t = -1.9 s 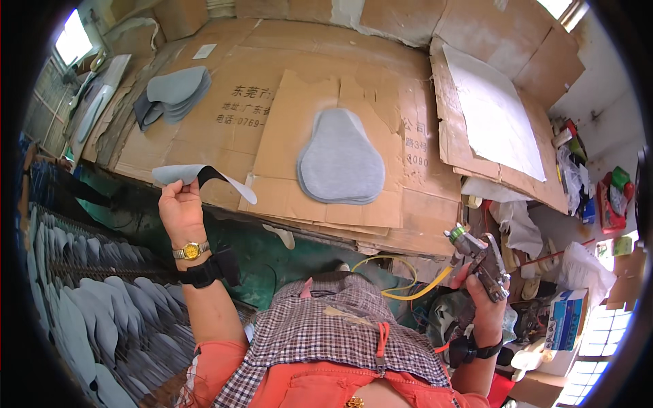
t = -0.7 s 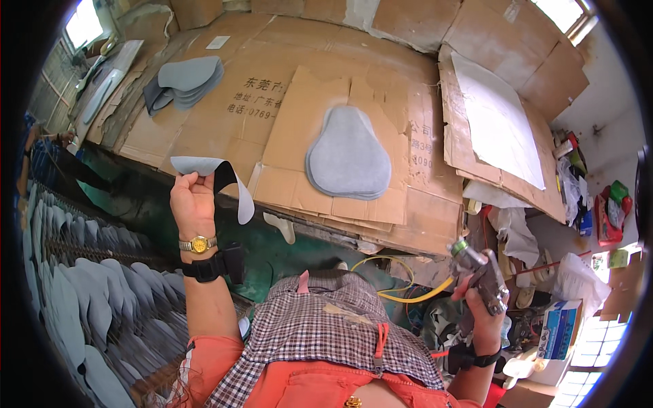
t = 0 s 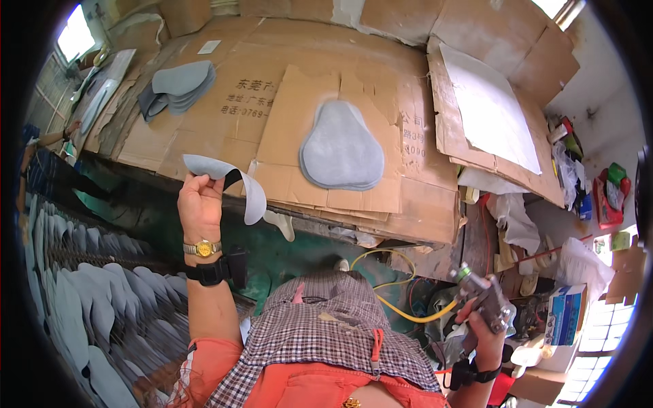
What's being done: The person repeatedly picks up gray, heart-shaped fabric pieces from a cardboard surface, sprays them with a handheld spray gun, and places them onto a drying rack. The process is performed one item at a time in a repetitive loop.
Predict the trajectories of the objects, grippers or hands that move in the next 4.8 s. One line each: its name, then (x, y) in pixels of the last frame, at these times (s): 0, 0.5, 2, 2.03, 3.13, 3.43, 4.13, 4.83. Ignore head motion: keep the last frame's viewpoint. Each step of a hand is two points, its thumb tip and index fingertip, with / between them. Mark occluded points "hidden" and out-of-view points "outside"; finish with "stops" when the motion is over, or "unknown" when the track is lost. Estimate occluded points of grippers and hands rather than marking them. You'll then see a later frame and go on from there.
metal spray gun with yellow hose: (485, 297) (499, 283) (237, 338) (240, 337) (450, 237) (432, 219) (334, 182) (264, 180)
gray heart-shaped fabric piece: (230, 175) (218, 190) hidden hidden hidden hidden hidden hidden
gray heart-shaped fabric piece: (342, 147) (342, 147) (342, 147) (342, 147) (341, 144) (347, 120) hidden hidden
left hand: (204, 175)/(201, 158) (183, 215)/(172, 189) unknown
right hand: (470, 317)/(480, 283) (491, 296)/(491, 270) (249, 352)/(233, 335) (251, 351)/(234, 333) (445, 245)/(446, 230) (427, 227)/(426, 207) (332, 195)/(333, 190) (266, 196)/(254, 170)

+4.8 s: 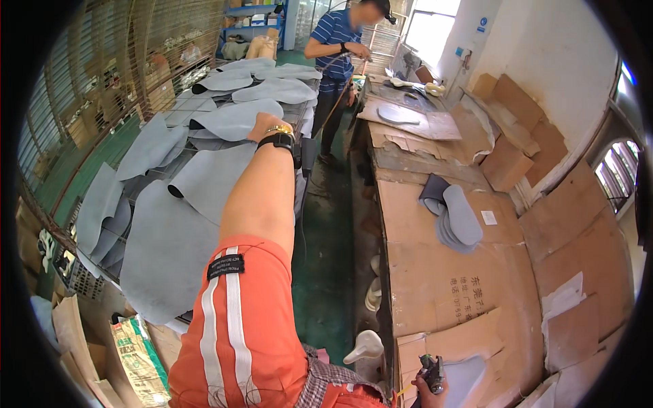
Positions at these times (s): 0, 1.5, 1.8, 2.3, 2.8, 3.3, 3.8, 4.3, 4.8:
metal spray gun with yellow hose: (432, 373) hidden hidden outside hidden outside hidden hidden hidden
gray heart-shaped fabric piece: (459, 379) (459, 379) (459, 379) (459, 379) (459, 379) (459, 379) (459, 379) (453, 386) (504, 376)
left hand: (284, 126)/(272, 120) (405, 355)/(408, 345) (400, 358)/(403, 351) (392, 359)/(397, 353) (405, 366)/(408, 362) (414, 366)/(416, 362) (419, 369)/(419, 364) (423, 371)/(424, 365) (499, 347)/(501, 343)

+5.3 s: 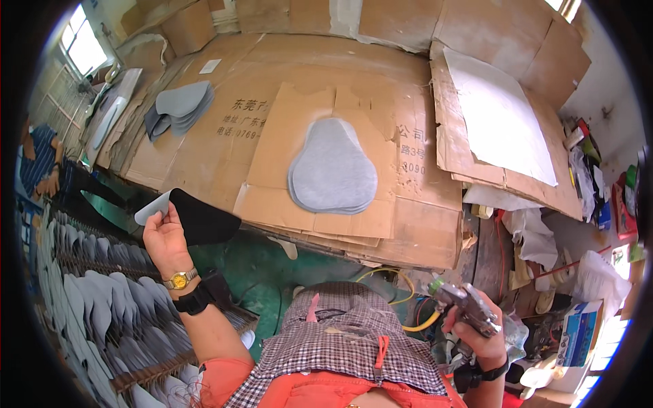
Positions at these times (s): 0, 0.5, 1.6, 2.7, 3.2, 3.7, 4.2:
metal spray gun with yellow hose: (468, 305) (484, 292) (483, 291) (494, 299) (415, 294) (285, 338) (303, 325)
gray heart-shaped fabric piece: (190, 214) (190, 223) (199, 227) (174, 237) (63, 310) hidden hidden
left hand: (157, 212)/(154, 207) (164, 229)/(161, 223) (175, 225)/(171, 219) (144, 248)/(132, 237) unknown
right hand: (455, 326)/(461, 287) (468, 308)/(478, 274) (469, 313)/(479, 276) (479, 320)/(486, 287) (408, 314)/(407, 295) (294, 352)/(287, 340) (308, 344)/(295, 319)

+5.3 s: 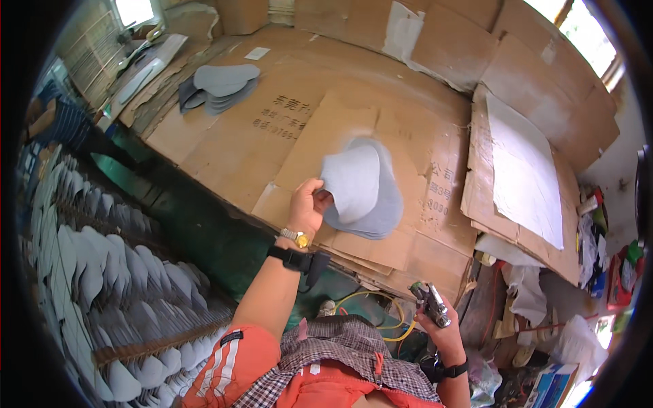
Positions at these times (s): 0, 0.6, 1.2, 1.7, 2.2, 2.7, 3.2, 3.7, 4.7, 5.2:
metal spray gun with yellow hose: (432, 303) (337, 298) (286, 327) (343, 319) (457, 328) (450, 337) (453, 355) (456, 314) (474, 318) (485, 319)
gray heart-shaped fabric piece: (380, 209) (380, 209) (380, 209) (380, 209) (380, 209) (380, 209) (380, 209) (380, 209) (380, 209) (373, 189)
right hand: (419, 318)/(427, 295) (337, 318)/(332, 298) (292, 346)/(276, 321) (342, 338)/(338, 316) (445, 340)/(454, 312) (432, 352)/(446, 320) (433, 364)/(450, 337) (433, 327)/(448, 309) (453, 338)/(468, 306) (471, 334)/(482, 304)

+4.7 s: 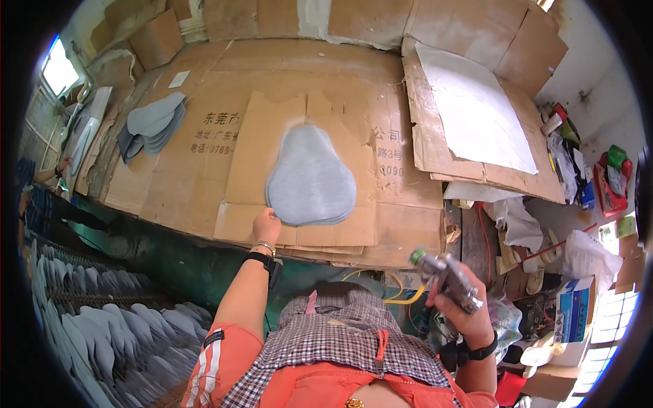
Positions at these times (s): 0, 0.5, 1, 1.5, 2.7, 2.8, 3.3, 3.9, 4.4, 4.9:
metal spray gun with yellow hose: (450, 278) (464, 276) (461, 280) (460, 264) (292, 280) (292, 287) (421, 263) (450, 304) (463, 288) (454, 289)
gray heart-shaped fabric piece: (311, 176) (314, 176) (309, 177) (312, 163) hidden hidden hidden hidden hidden hidden
left hand: (273, 218)/(271, 213) (278, 211)/(275, 206) (279, 208)/(273, 203) (288, 176)/(284, 160) unknown
right hand: (434, 305)/(440, 267) (452, 296)/(457, 260) (452, 306)/(452, 268) (450, 284)/(451, 255) (298, 298)/(282, 281) (298, 304)/(277, 282) (409, 286)/(409, 254) (439, 321)/(440, 289) (450, 304)/(456, 273) (440, 309)/(443, 274)

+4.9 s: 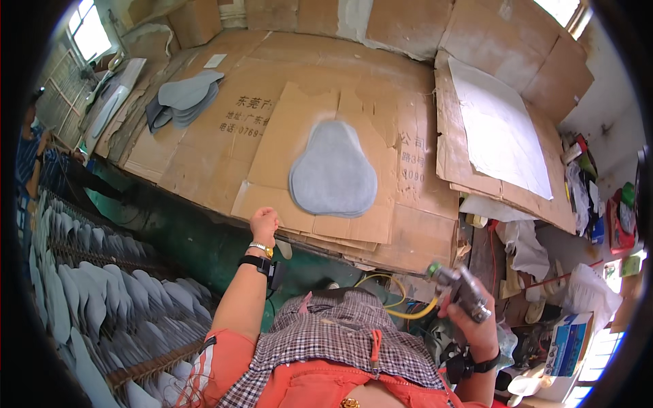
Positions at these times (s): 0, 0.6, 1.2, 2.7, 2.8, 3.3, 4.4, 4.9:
metal spray gun with yellow hose: (462, 290) (476, 280) (477, 288) (468, 263) (468, 265) (469, 296) (471, 307) (477, 296)
gray heart-shaped fabric piece: (333, 170) (333, 170) (338, 167) (340, 165) (339, 164) (252, 157) (205, 201) (209, 203)
left hand: (276, 213)/(273, 209) (293, 202)/(290, 195) (299, 196)/(297, 191) (314, 191)/(314, 181) (315, 189)/(314, 177) (216, 167)/(211, 157) (181, 197)/(176, 187) (180, 203)/(175, 196)
right hand: (447, 308)/(453, 274) (459, 298)/(470, 264) (463, 304)/(473, 272) (457, 279)/(462, 253) (457, 282)/(462, 255) (457, 314)/(466, 280) (455, 323)/(469, 289) (462, 314)/(474, 284)

